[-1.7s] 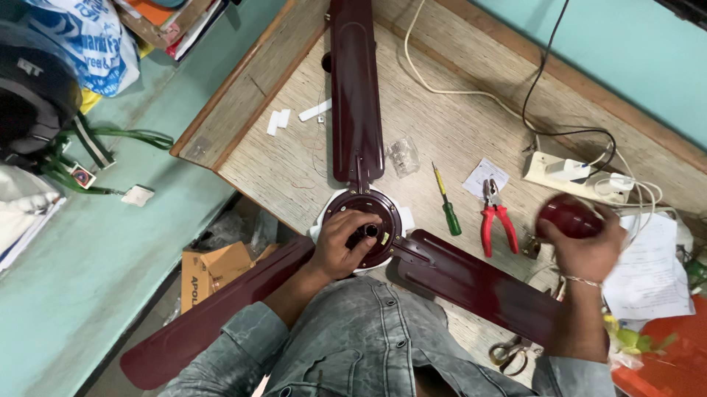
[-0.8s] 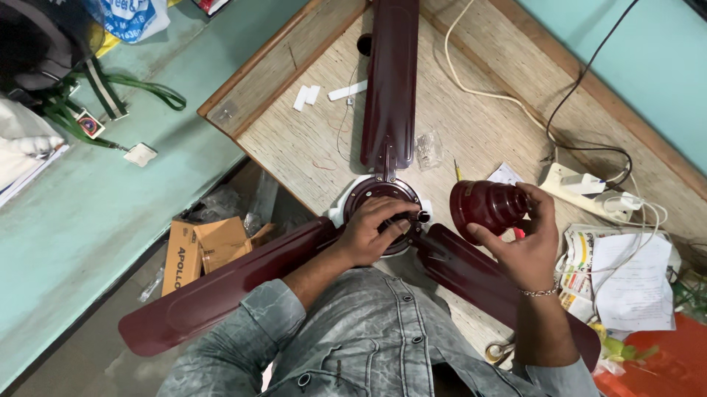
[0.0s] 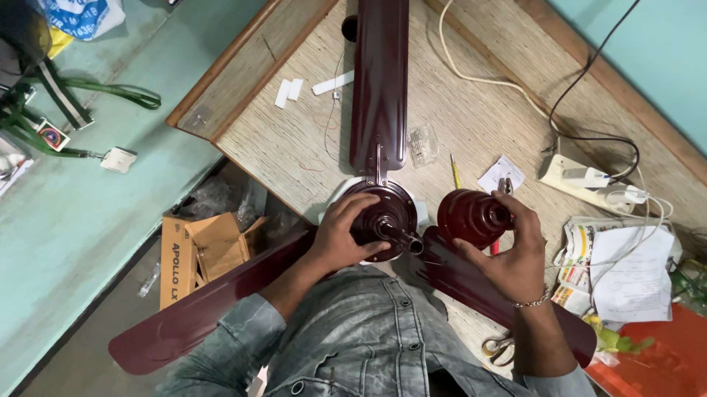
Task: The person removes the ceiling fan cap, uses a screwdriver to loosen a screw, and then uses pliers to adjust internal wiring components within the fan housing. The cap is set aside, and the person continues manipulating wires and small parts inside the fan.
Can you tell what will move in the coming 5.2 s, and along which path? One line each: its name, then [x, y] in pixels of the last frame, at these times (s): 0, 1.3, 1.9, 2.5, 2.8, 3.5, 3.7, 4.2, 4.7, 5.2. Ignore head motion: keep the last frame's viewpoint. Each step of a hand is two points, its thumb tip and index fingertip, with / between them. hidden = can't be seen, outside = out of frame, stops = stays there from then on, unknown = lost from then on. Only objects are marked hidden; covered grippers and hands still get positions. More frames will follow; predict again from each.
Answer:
maroon fan canopy cap: [473, 217] [457, 219] [409, 245] [403, 241] [402, 240] [408, 253] [408, 256] [406, 258] [396, 116] [396, 116]
left hand: [389, 245]/[376, 199] [385, 250]/[381, 198] [388, 256]/[375, 197] [379, 260]/[364, 195] [398, 271]/[384, 205] [404, 275]/[398, 217] [406, 277]/[398, 219] [407, 284]/[399, 224] [385, 261]/[365, 187] [331, 172]/[291, 140]
right hand: [459, 240]/[499, 195] [449, 244]/[489, 192] [403, 279]/[433, 215] [393, 271]/[419, 211] [392, 274]/[419, 213] [394, 280]/[417, 226] [393, 283]/[416, 229] [391, 285]/[414, 231] [491, 187]/[493, 165] [410, 185]/[422, 172]

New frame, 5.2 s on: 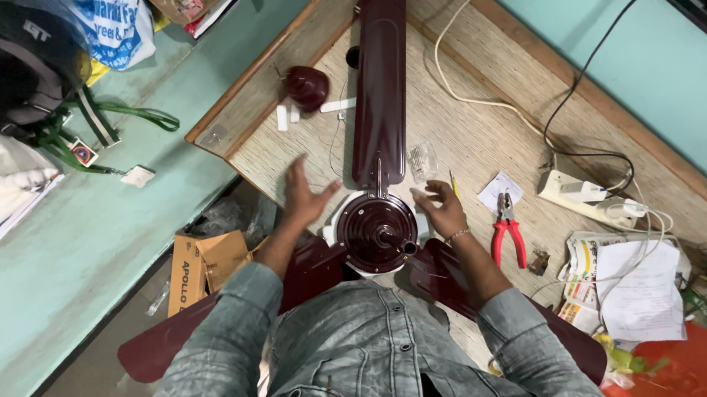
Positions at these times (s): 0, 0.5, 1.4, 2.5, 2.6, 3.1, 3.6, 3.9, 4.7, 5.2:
maroon fan canopy cap: [306, 86] [307, 126] stops
green and yellow screwdriver: [455, 187] [455, 187] [462, 201] [444, 277] [447, 276] [454, 276] [450, 275] [449, 274] [447, 278] [440, 271]
left hand: [339, 184]/[301, 155] [320, 137]/[317, 103] [391, 255]/[386, 207] [390, 250]/[384, 204] [390, 246]/[383, 205] [387, 241]/[383, 205] [387, 240]/[384, 206] [388, 240]/[382, 206] [384, 256]/[384, 210] [392, 244]/[388, 215]
right hand: [416, 196]/[427, 184] [424, 224]/[434, 210] [457, 210]/[463, 205] [428, 281]/[428, 269] [429, 281]/[428, 268] [429, 280]/[429, 268] [428, 279]/[425, 269] [427, 284]/[429, 270] [423, 282]/[426, 277] [426, 270]/[424, 275]

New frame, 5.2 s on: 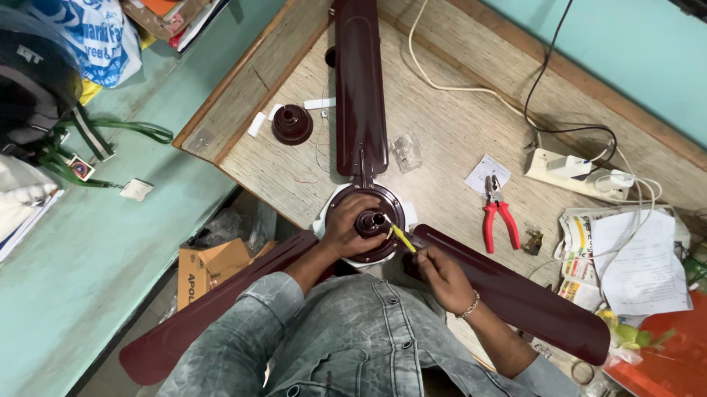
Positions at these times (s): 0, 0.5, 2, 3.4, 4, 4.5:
green and yellow screwdriver: [410, 246] [410, 253] [408, 262] [406, 266] [405, 265] [409, 260]
right hand: [419, 257]/[419, 263] [417, 270]/[423, 265] [418, 279]/[419, 269] [414, 281]/[411, 269] [413, 276]/[407, 274] [419, 274]/[416, 263]

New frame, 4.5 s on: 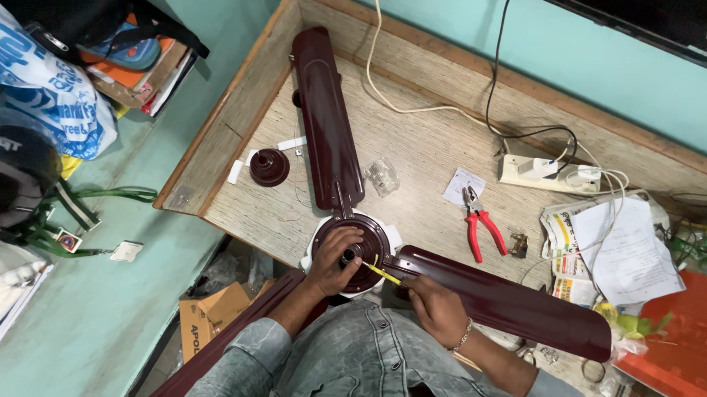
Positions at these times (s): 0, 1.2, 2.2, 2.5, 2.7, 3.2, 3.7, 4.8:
green and yellow screwdriver: [395, 281] [396, 283] [394, 281] [396, 278] [397, 269] [405, 266] [413, 256] [426, 221]
left hand: [361, 259]/[361, 239] [365, 265]/[360, 240] [366, 264]/[360, 238] [366, 266]/[359, 240] [365, 264]/[359, 237] [367, 270]/[353, 227] [366, 264]/[355, 229] [379, 261]/[351, 220]
right hand: [408, 293]/[403, 283] [405, 288]/[402, 298] [403, 286]/[401, 289] [403, 286]/[405, 280] [408, 280]/[409, 271] [406, 282]/[419, 288] [411, 267]/[420, 271] [418, 226]/[426, 216]

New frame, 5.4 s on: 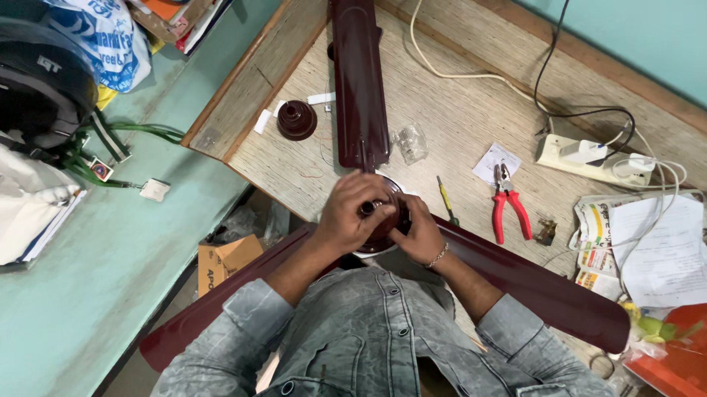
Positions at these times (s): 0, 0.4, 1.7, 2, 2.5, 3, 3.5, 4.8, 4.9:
maroon fan canopy cap: [376, 217] [376, 200] [362, 213] [364, 216] [364, 220] [447, 117] [469, 170] stops
left hand: [394, 207]/[386, 194] [393, 169]/[378, 182] [376, 242]/[382, 207] [387, 217]/[384, 192] [369, 205]/[386, 196] [394, 216]/[388, 218] [354, 213]/[358, 197] [359, 221]/[359, 204] [359, 222]/[360, 205]
right hand: [389, 230]/[396, 195] [382, 226]/[387, 192] [349, 229]/[356, 196] [356, 230]/[359, 201] [352, 235]/[357, 205] [436, 120]/[454, 88] [457, 160]/[479, 151] [367, 228]/[373, 216] [367, 229]/[372, 217]

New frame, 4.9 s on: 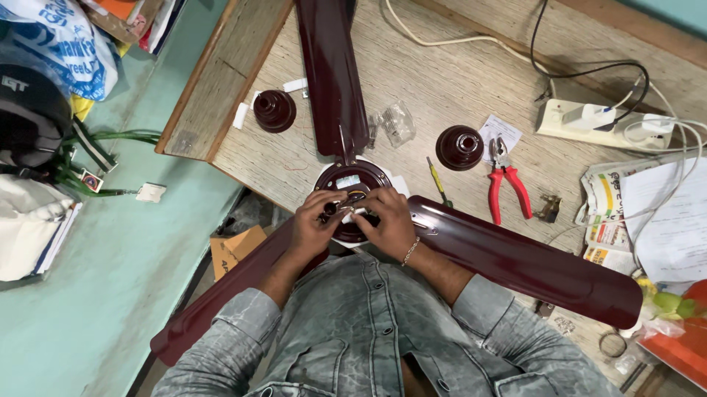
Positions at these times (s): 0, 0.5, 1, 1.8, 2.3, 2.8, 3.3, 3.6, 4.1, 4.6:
right hand: [354, 219]/[358, 206] [359, 226]/[354, 208] [376, 210]/[378, 196] [382, 206]/[385, 194] [380, 208]/[382, 195] [379, 208]/[381, 197] [377, 210]/[379, 197] [357, 212]/[354, 193] [349, 211]/[347, 195] [352, 210]/[354, 192]

